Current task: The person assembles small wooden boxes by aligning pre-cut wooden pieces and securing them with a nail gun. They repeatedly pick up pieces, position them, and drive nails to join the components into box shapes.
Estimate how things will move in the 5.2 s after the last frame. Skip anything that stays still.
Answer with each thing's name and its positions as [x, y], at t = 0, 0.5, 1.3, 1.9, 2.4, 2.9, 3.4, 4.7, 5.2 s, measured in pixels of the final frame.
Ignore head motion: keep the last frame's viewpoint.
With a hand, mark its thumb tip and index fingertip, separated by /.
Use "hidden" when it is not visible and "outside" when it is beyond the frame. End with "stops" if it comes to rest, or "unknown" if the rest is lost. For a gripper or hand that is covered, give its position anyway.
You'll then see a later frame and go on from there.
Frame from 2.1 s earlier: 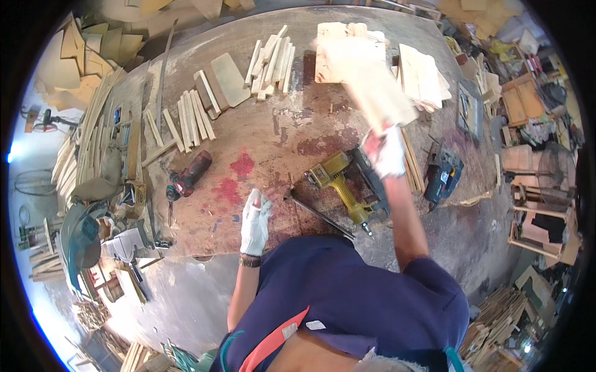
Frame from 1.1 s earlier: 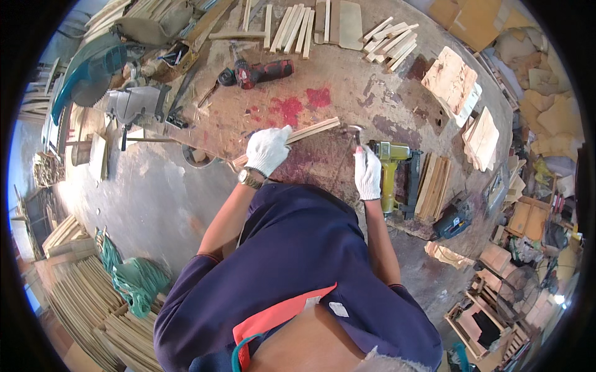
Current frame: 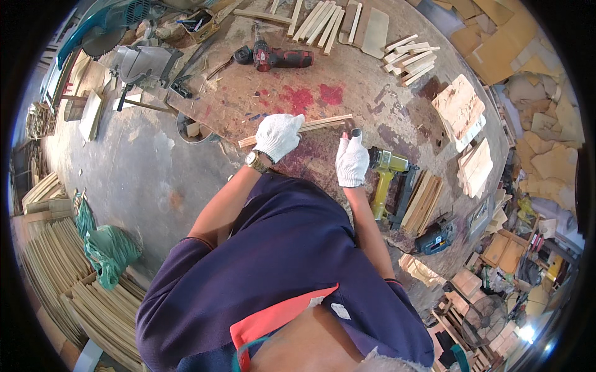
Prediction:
plywood panel with a drawn wavy line: [304, 124] [306, 127] [302, 158] [311, 123] [328, 123] [336, 135] [335, 156] [277, 115] [303, 99]
plywood panel with dark knots: [305, 129] [308, 133] [312, 132] [316, 132] [330, 133] [315, 125] hidden [294, 88] [308, 108]
metal claw hammer: [355, 145] [359, 140] [379, 229] [382, 174] [379, 152] [378, 170] [396, 212] [367, 146] [372, 148]
left hand: [294, 134]/[298, 124] [299, 138]/[295, 129] [311, 173]/[312, 164] [297, 146]/[296, 129] [297, 149]/[297, 129] [329, 179]/[330, 143] [340, 220]/[364, 200] [252, 123]/[247, 97] [269, 133]/[255, 114]
right hand: [344, 133]/[353, 131] [346, 138]/[354, 139] [363, 192]/[364, 196] [381, 154]/[377, 166] [364, 140]/[363, 148] [363, 167]/[366, 158] [382, 209]/[382, 201] [363, 143]/[361, 145] [362, 144]/[361, 149]

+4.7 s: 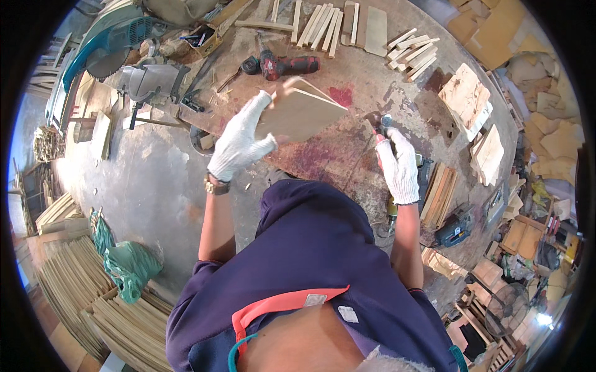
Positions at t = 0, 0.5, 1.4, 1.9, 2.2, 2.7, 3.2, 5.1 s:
plywood panel with a drawn wavy line: [296, 117] [318, 100] [323, 111] [339, 133] [341, 141] [339, 107] [286, 100] [284, 102]
plywood panel with dark knots: [310, 89] [321, 110] [336, 118] [368, 144] [373, 161] [373, 91] stops
metal claw hammer: [384, 139] [395, 131] [342, 114] [363, 154] [364, 166] [362, 168] [359, 171] [346, 197]
left hand: [272, 127]/[265, 102] [287, 136]/[272, 118] [306, 138]/[294, 125] [335, 160]/[328, 154] [329, 168]/[329, 162] [318, 129]/[313, 123] [259, 125]/[253, 111] [261, 128]/[253, 115]
right hand: [380, 137]/[378, 139] [379, 138]/[378, 143] [350, 115]/[356, 114] [367, 153]/[370, 146] [370, 167]/[373, 161] [355, 203]/[359, 204] [359, 184]/[362, 178] [347, 202]/[354, 205]

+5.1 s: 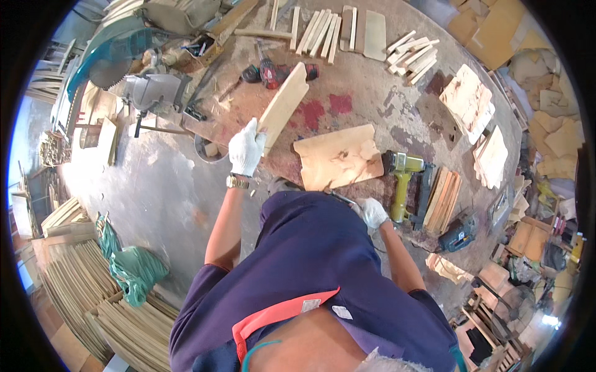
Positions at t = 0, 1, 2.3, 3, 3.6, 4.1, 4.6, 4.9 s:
plywood panel with a drawn wavy line: [283, 107] [265, 114] [333, 148] [339, 145] stops
metal claw hammer: [346, 200] [361, 133] [424, 128] [428, 136] stops
short wooden strip: hidden hidden hidden [421, 89] [345, 151] [336, 160] [340, 158] [345, 154]
left hand: [262, 133]/[254, 120] [236, 138]/[234, 134] [290, 133]/[288, 131] [279, 123]/[281, 126] [287, 146]/[285, 139] [303, 151]/[301, 139] [299, 147]/[307, 134] [309, 100]/[315, 87]
right hand: [349, 205]/[357, 208] [356, 139]/[357, 146] [422, 136]/[426, 130] [418, 103]/[414, 103] [367, 177]/[361, 184] [365, 179]/[360, 180] [360, 179]/[352, 177] [365, 175]/[357, 173]

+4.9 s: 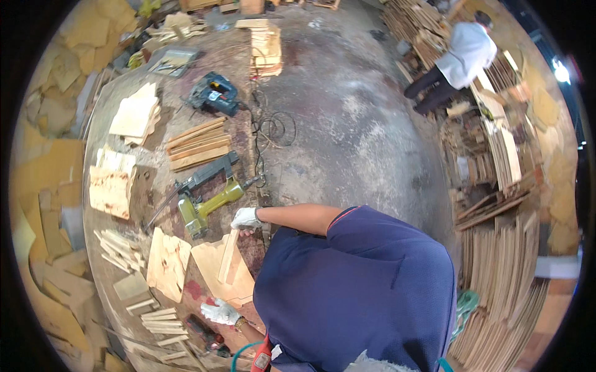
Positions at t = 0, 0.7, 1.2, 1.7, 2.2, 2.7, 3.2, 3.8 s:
left hand: [213, 301]/[201, 302] [224, 281]/[218, 277] [230, 281]/[225, 278] [230, 281]/[226, 279] [227, 280]/[224, 279] [235, 275]/[229, 279] [252, 288]/[250, 288] [257, 287]/[258, 287]
right hand: [232, 227]/[235, 233] [225, 222]/[231, 230] [222, 219]/[229, 231] [223, 219]/[230, 231] [224, 219]/[229, 230] [235, 218]/[234, 220] [225, 231]/[224, 227] [221, 231]/[220, 229]

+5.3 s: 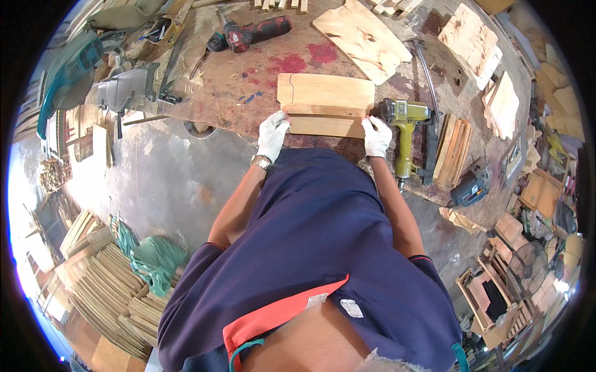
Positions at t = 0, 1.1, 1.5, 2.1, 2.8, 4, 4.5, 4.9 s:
yellow-green nail gun: [410, 132] [410, 132] [410, 132] [410, 132] [410, 132] [402, 143] [397, 140] [380, 133]
left hand: [287, 122]/[288, 115] [290, 115]/[278, 116] [294, 110]/[289, 112] [295, 110]/[290, 110] [295, 111]/[289, 112] [300, 109]/[287, 113] stops
right hand: [363, 118]/[365, 117] [364, 124]/[368, 122] [365, 123]/[369, 120] [364, 115]/[366, 114] [363, 115]/[364, 114] [397, 147]/[394, 142] [389, 147]/[386, 142] [371, 144]/[369, 135]

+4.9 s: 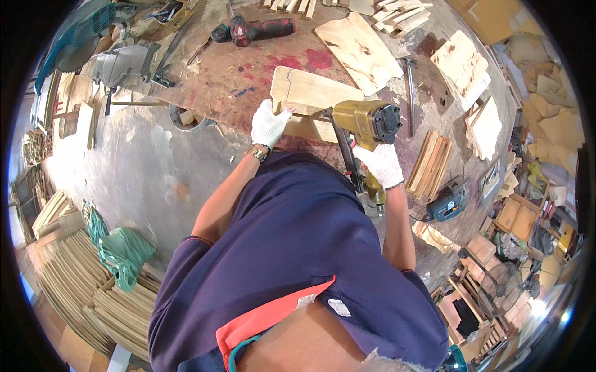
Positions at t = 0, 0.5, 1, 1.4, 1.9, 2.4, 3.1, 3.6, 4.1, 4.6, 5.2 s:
plywood panel with a drawn wavy line: [313, 102] [313, 102] [313, 102] [313, 102] [313, 102] [319, 109] [323, 111] [324, 111] [277, 102] [286, 91] [304, 79]
short wooden strip: [312, 113] [290, 108] [305, 112] [305, 112] [305, 112] [313, 113] [317, 116] [315, 119] [275, 106] [284, 93] [302, 83]
yellow-green nail gun: [365, 139] [342, 130] [395, 153] [376, 153] [374, 155] [374, 158] [358, 153] [353, 152] [387, 149] [375, 145] [378, 136]
left hand: [291, 109]/[277, 110] [285, 122]/[274, 105] [269, 123]/[246, 98] [280, 116]/[282, 98] [282, 113]/[282, 104] [277, 96]/[268, 90] [297, 89]/[296, 84] [297, 91]/[295, 84] [233, 102]/[235, 93] [244, 80]/[243, 70] [306, 68]/[308, 64]
right hand: [355, 149]/[353, 141] [336, 144]/[335, 129] [384, 156]/[398, 148] [361, 155]/[389, 145] [361, 154]/[390, 144] [371, 165]/[392, 154] [349, 165]/[354, 152] [341, 165]/[355, 143] [379, 154]/[404, 147] [358, 138]/[384, 131] [358, 147]/[372, 148]

